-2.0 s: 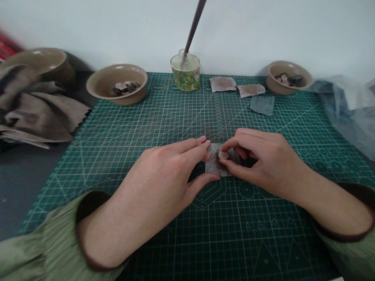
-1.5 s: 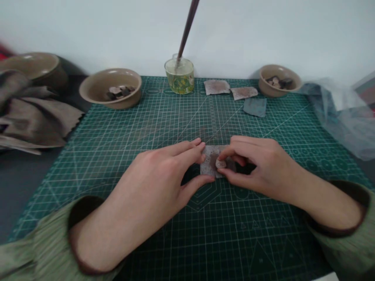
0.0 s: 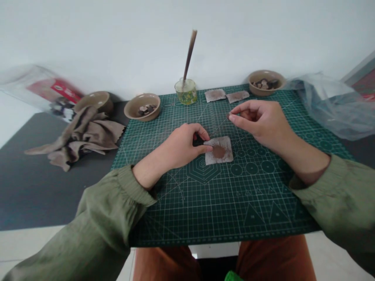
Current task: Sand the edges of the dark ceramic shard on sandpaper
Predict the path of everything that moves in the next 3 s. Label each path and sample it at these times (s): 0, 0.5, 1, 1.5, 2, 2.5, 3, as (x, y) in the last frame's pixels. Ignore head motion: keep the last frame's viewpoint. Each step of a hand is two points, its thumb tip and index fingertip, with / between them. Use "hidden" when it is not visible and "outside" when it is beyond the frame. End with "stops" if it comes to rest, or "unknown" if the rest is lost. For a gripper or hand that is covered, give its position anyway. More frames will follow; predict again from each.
dark round ceramic shard: (232, 115) (235, 112) (235, 113) (225, 127) (216, 141) (218, 145) (219, 146)
gray sandpaper piece with brown stain: (219, 151) (214, 147) (216, 140) stops
left hand: (212, 149)/(208, 143) (204, 148)/(212, 154) (208, 144)/(209, 127) (211, 151)/(213, 133) (218, 148)/(214, 138) (214, 151)/(213, 142) (218, 153)/(214, 142)
right hand: (228, 119)/(232, 118) (231, 116)/(234, 115) (233, 116)/(234, 116) (222, 133)/(224, 131) (218, 149)/(217, 138) (221, 157)/(218, 139) (222, 160)/(218, 140)

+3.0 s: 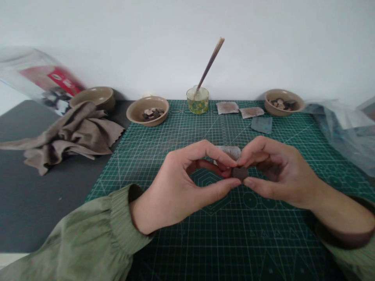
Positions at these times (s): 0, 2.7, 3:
dark round ceramic shard: (240, 173) (235, 159) (233, 160)
left hand: (239, 183)/(236, 168) (221, 171)/(227, 156) (222, 173)/(226, 159)
right hand: (240, 190)/(241, 166) (234, 162)/(231, 157) (236, 164)/(229, 158)

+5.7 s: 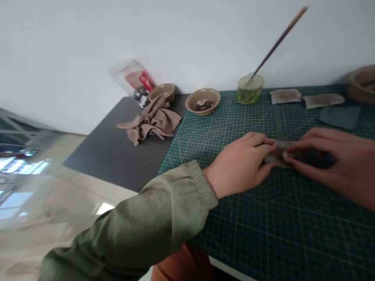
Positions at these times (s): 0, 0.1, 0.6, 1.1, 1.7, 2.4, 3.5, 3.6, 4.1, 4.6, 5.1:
dark round ceramic shard: hidden (291, 153) (284, 152) (288, 149) (292, 150) (283, 149) (296, 153) (283, 148) (294, 151) (314, 144) (316, 159)
left hand: (277, 163)/(279, 151) (275, 162)/(280, 149) (272, 160)/(280, 148) (273, 161)/(277, 150) (274, 162)/(277, 152) (274, 162)/(278, 152) (273, 162)/(276, 152) (273, 162)/(277, 152) (272, 163)/(276, 153) (302, 162)/(303, 144) (309, 168)/(310, 153)

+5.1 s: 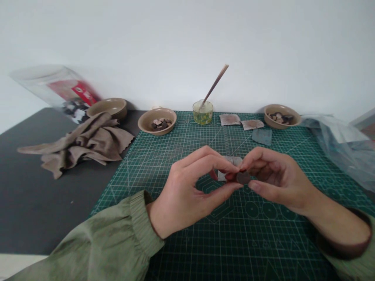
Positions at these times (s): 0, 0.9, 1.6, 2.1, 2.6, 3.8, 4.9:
dark round ceramic shard: (244, 178) (247, 186) (248, 188) stops
left hand: (241, 186)/(239, 174) (241, 196)/(241, 182) (242, 201)/(244, 183) (241, 197)/(243, 184) (243, 198)/(242, 182) (244, 200)/(240, 183) (241, 199)/(240, 183)
right hand: (245, 188)/(242, 172) (254, 196)/(246, 177) (255, 199)/(249, 179) (255, 202)/(247, 178) (251, 203)/(251, 178) (251, 202)/(252, 181) (251, 203)/(253, 182)

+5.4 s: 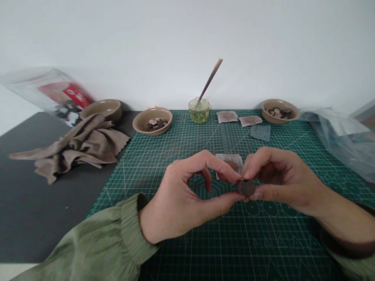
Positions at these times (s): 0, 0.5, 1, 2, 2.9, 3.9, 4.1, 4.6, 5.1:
dark round ceramic shard: (247, 187) (244, 158) (233, 162) (235, 163) (236, 165) (236, 160) (233, 168) (229, 161) (237, 161)
left hand: (240, 198)/(235, 182) (236, 182)/(231, 157) (228, 175)/(229, 161) (226, 174)/(227, 159) (225, 174)/(226, 161) (225, 173)/(226, 162) (224, 173)/(227, 162) (225, 174)/(226, 161) (226, 174)/(228, 157)
right hand: (250, 201)/(251, 179) (246, 172)/(243, 157) (234, 167)/(233, 164) (234, 167)/(234, 163) (233, 167)/(234, 164) (234, 166)/(235, 163) (233, 168)/(233, 166) (234, 167)/(235, 165) (232, 171)/(234, 164)

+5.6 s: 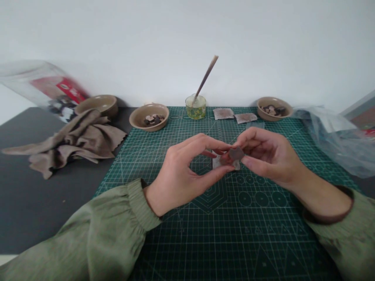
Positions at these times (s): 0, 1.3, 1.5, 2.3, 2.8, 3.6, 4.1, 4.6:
dark round ceramic shard: (236, 154) (236, 162) (235, 163) (237, 164) stops
left hand: (235, 169)/(232, 154) (230, 172)/(233, 157) (231, 171)/(233, 156) (236, 177)/(234, 157) (236, 181)/(235, 158) stops
right hand: (237, 161)/(237, 150) (237, 176)/(238, 155) (237, 176)/(238, 156) (239, 178)/(239, 157) stops

